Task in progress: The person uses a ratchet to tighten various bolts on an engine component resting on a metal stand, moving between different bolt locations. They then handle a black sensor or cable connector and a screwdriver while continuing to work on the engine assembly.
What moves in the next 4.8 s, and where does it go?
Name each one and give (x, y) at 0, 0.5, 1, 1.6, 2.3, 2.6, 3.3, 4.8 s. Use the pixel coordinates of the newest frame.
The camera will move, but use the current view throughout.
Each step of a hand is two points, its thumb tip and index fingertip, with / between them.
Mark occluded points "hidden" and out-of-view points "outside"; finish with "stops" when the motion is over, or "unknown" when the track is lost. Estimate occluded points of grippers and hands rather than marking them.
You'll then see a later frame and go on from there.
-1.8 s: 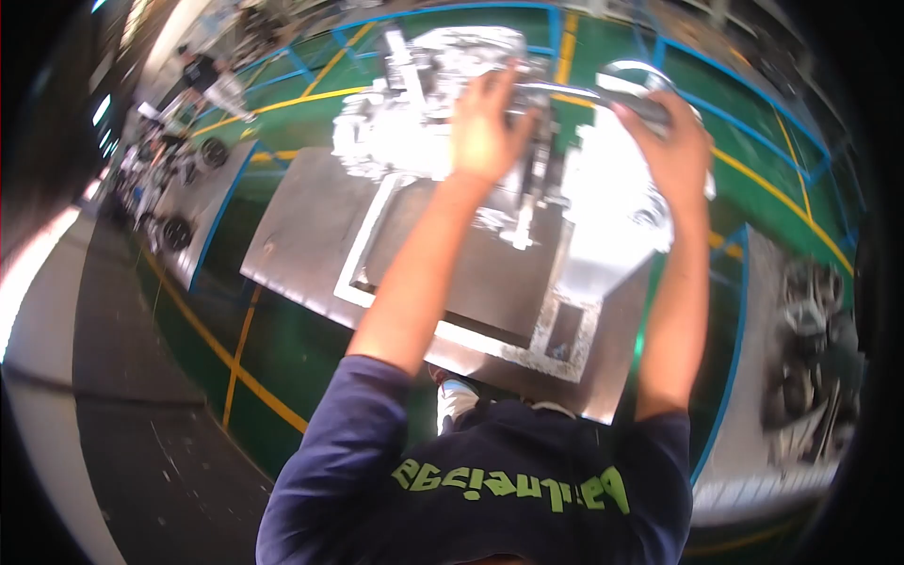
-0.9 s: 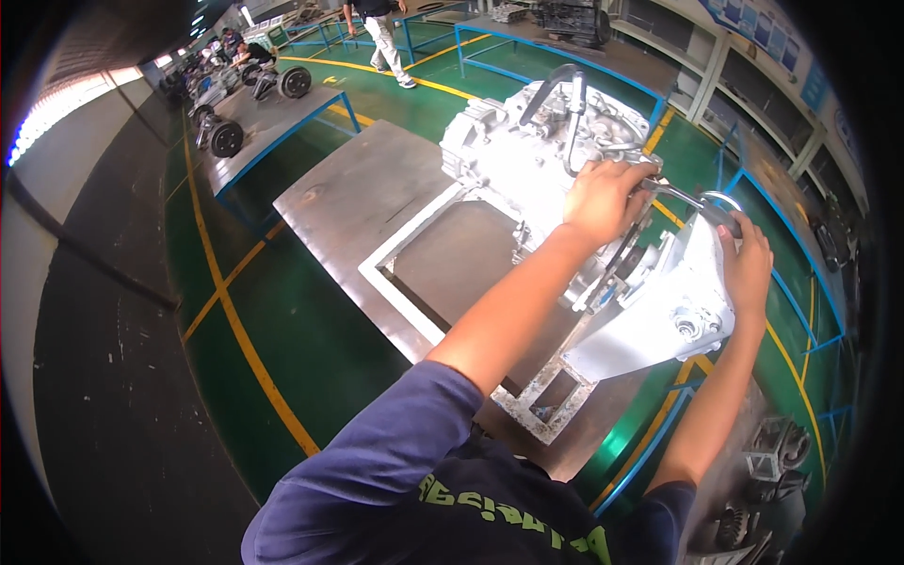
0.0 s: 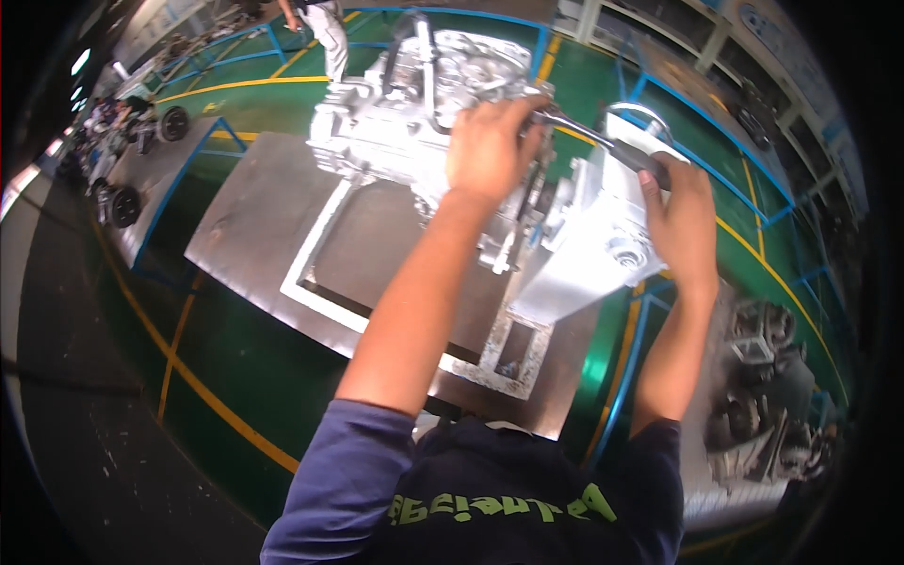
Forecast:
chrome ratchet wrench with black grip: (605, 141) (599, 127) (582, 127) (587, 122) (584, 133) (598, 146) (565, 129) (596, 147)
left hand: (540, 129)/(543, 104) (541, 128)/(536, 99) (549, 135)/(551, 109) (558, 133)/(564, 109) (557, 140)/(564, 110) (536, 138)/(528, 96) (489, 163)/(502, 152) (559, 145)/(559, 99)
right hand: (648, 177)/(659, 158) (629, 142)/(662, 136) (563, 128)/(580, 129) (573, 129)/(605, 144) (578, 143)/(582, 121) (565, 131)/(572, 126) (575, 121)/(572, 139) (557, 136)/(591, 134)

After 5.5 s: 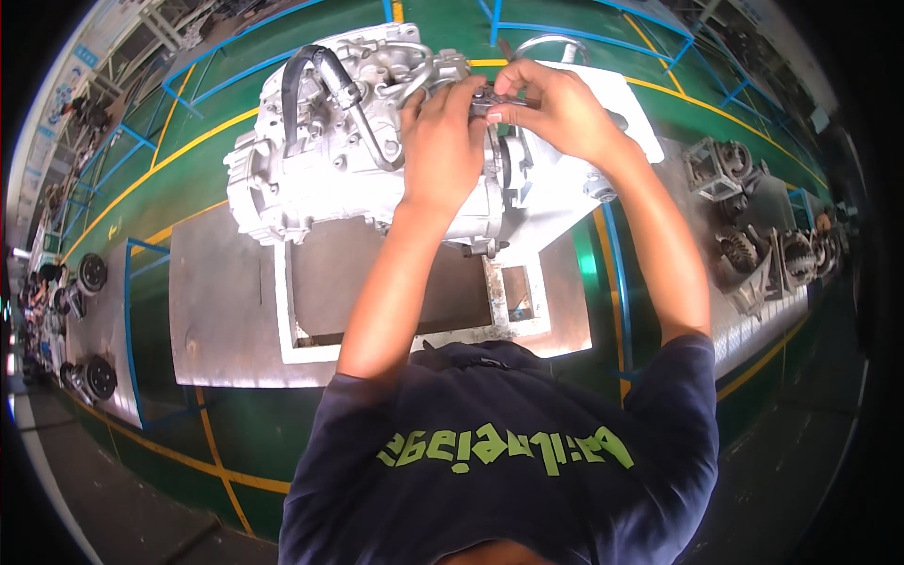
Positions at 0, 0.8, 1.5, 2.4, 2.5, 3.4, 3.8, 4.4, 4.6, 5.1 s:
chrome ratchet wrench with black grip: (534, 105) (534, 80) (525, 143) (552, 105) (552, 104) (549, 110) (558, 138) (454, 64) (506, 68) (552, 153)
left hand: (479, 116)/(479, 84) (489, 115)/(477, 84) (470, 127)/(481, 87) (486, 120)/(482, 83) (483, 124)/(479, 82) (482, 125)/(479, 88) (474, 133)/(484, 92) (493, 126)/(501, 81) (493, 131)/(508, 88) (476, 125)/(489, 85)
right hand: (493, 113)/(505, 92) (559, 75)/(549, 59) (550, 178)/(543, 137) (585, 85)/(595, 97) (583, 85)/(593, 96) (588, 83)/(610, 110) (599, 125)/(614, 147) (395, 27)/(412, 34) (503, 17)/(519, 27) (581, 192)/(613, 194)

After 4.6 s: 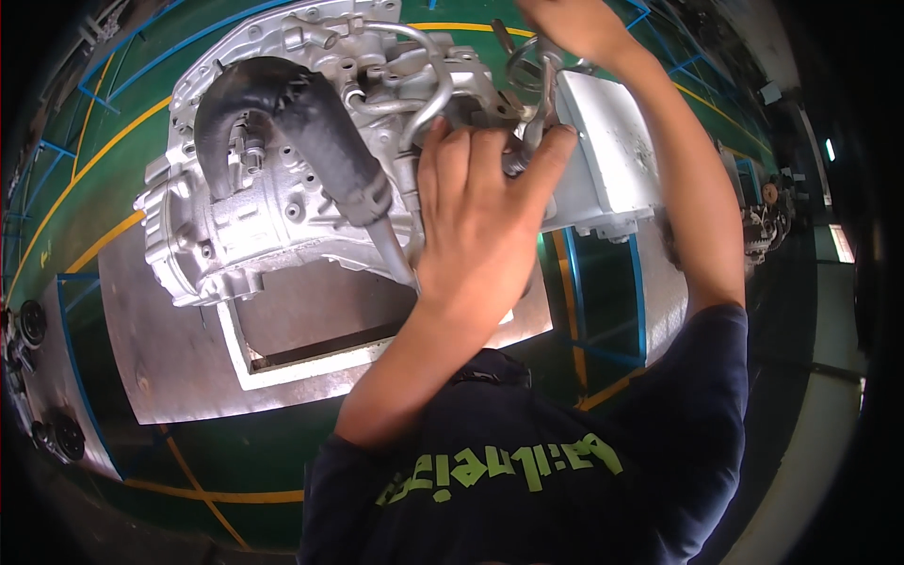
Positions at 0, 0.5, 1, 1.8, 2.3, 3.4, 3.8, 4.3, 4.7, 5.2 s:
chrome ratchet wrench with black grip: (547, 82) (601, 219) (592, 195) (518, 254) (656, 182) (548, 94) (520, 72) (577, 221) (596, 85) (563, 71)
left hand: (536, 186)/(575, 136) (513, 173)/(552, 128) (504, 170)/(534, 125) (474, 157)/(535, 107) (517, 150)/(551, 100) (518, 152)/(506, 110) (526, 151)/(524, 110) (527, 149)/(539, 115) (532, 152)/(537, 107) (539, 162)/(541, 120)
right hand: (539, 4)/(547, 17) (618, 261)/(641, 253) (613, 238)/(631, 216) (497, 363)/(509, 303) (707, 264)/(697, 221) (603, 95)/(593, 65) (537, 38)/(506, 9) (601, 256)/(617, 238) (609, 87)/(599, 54) (555, 64)/(538, 43)

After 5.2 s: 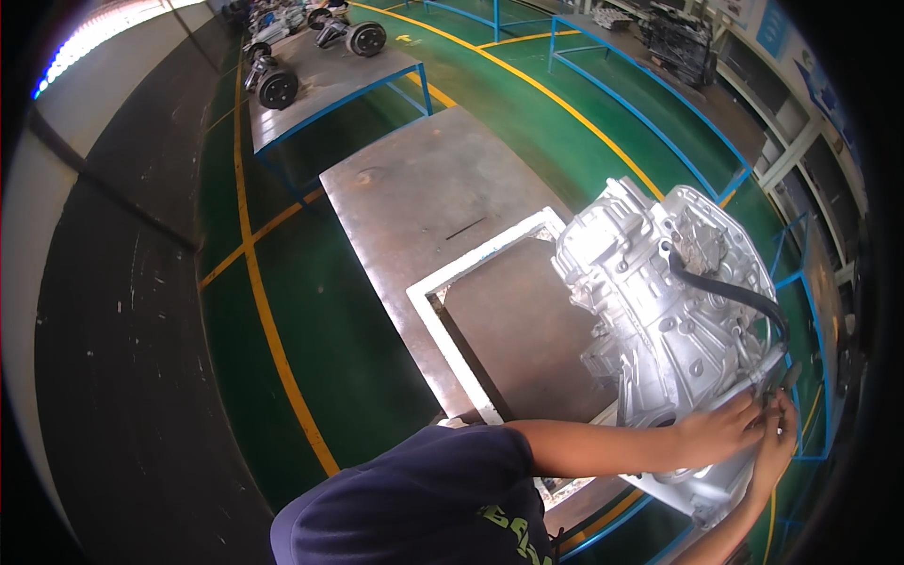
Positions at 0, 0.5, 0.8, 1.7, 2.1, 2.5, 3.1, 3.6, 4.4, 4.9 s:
chrome ratchet wrench with black grip: (778, 414) (743, 485) (710, 509) (747, 468) (742, 478) (768, 410) (763, 448) (768, 434) (769, 411) (749, 465)
left hand: (735, 438)/(756, 421) (731, 469)/(750, 452) (756, 472)/(776, 446) (750, 416)/(747, 410) (762, 425)/(758, 411) (743, 431)/(766, 414) (733, 432)/(756, 430) (737, 429)/(758, 422) (733, 432)/(763, 412) (736, 430)/(759, 415)
right hand: (778, 408)/(782, 392) (733, 497)/(749, 485) (705, 499)/(712, 499) (738, 491)/(754, 481) (724, 509)/(742, 502) (776, 414)/(784, 395) (762, 465)/(775, 453) (774, 452)/(783, 433) (780, 419)/(783, 396) (731, 499)/(746, 484)

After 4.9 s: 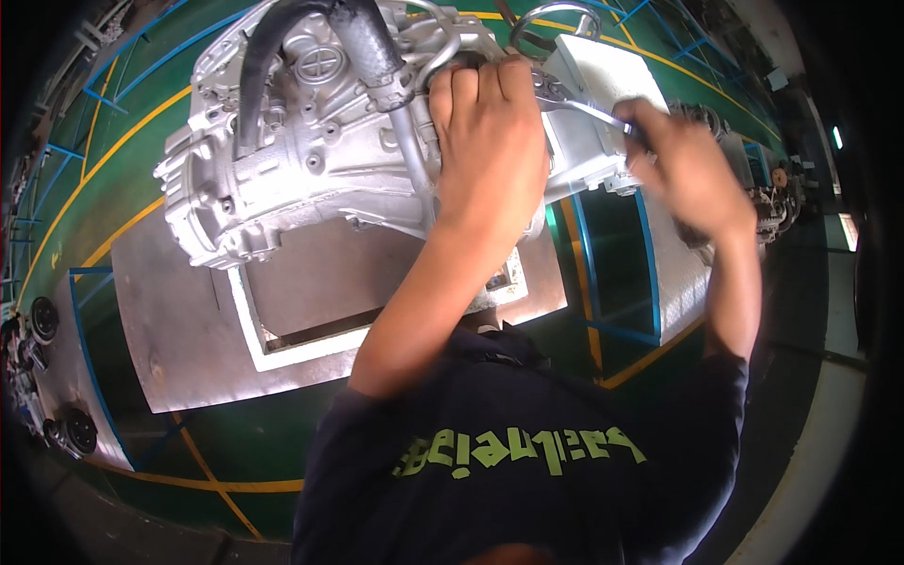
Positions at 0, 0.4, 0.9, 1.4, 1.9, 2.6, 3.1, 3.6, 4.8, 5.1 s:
chrome ratchet wrench with black grip: (600, 114) (601, 100) (579, 56) (605, 155) (583, 81) (572, 54) (610, 161) (589, 85) (600, 106) (576, 64)
left hand: (529, 113)/(531, 69) (528, 110)/(522, 69) (531, 108)/(519, 70) (521, 117)/(521, 74) (537, 110)/(528, 68) (544, 106)/(541, 62) (527, 120)/(541, 71) (516, 104)/(513, 64) (538, 104)/(529, 63) (542, 107)/(528, 63)
right hand: (629, 158)/(625, 127) (620, 127)/(621, 93) (598, 18)/(604, 39) (620, 202)/(647, 157) (617, 95)/(611, 58) (608, 51)/(592, 24) (651, 201)/(655, 157) (632, 101)/(620, 76) (658, 130)/(657, 109) (610, 42)/(605, 39)

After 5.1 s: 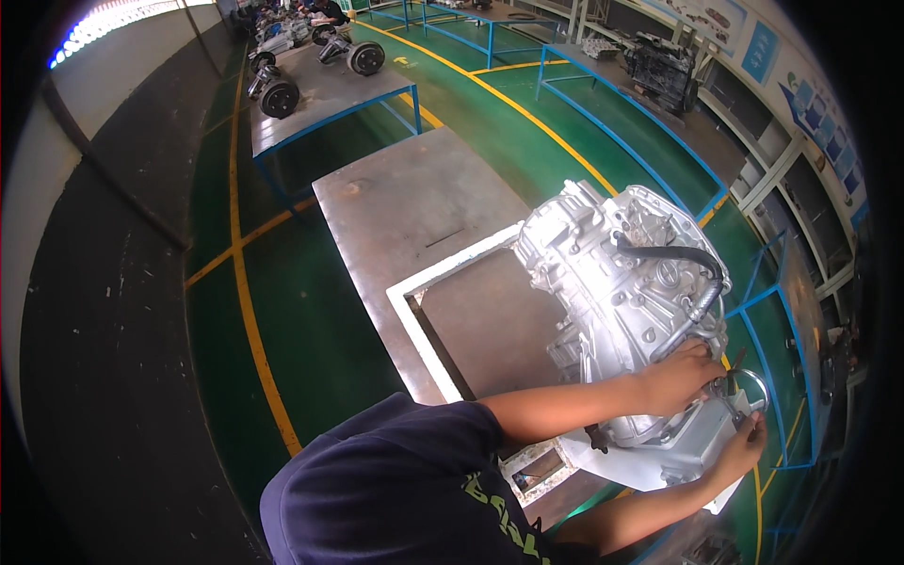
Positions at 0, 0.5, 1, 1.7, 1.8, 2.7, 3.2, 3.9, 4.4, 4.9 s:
chrome ratchet wrench with black grip: (733, 407) (695, 441) (731, 414) (721, 434) (724, 431) (715, 439) (720, 431) stops
right hand: (758, 417)/(757, 418) (670, 490)/(683, 488) (747, 414)/(751, 413) (723, 470)/(733, 468) (731, 462)/(740, 460) (705, 482)/(719, 483) (716, 473)/(729, 475) (734, 460)/(738, 464) stops

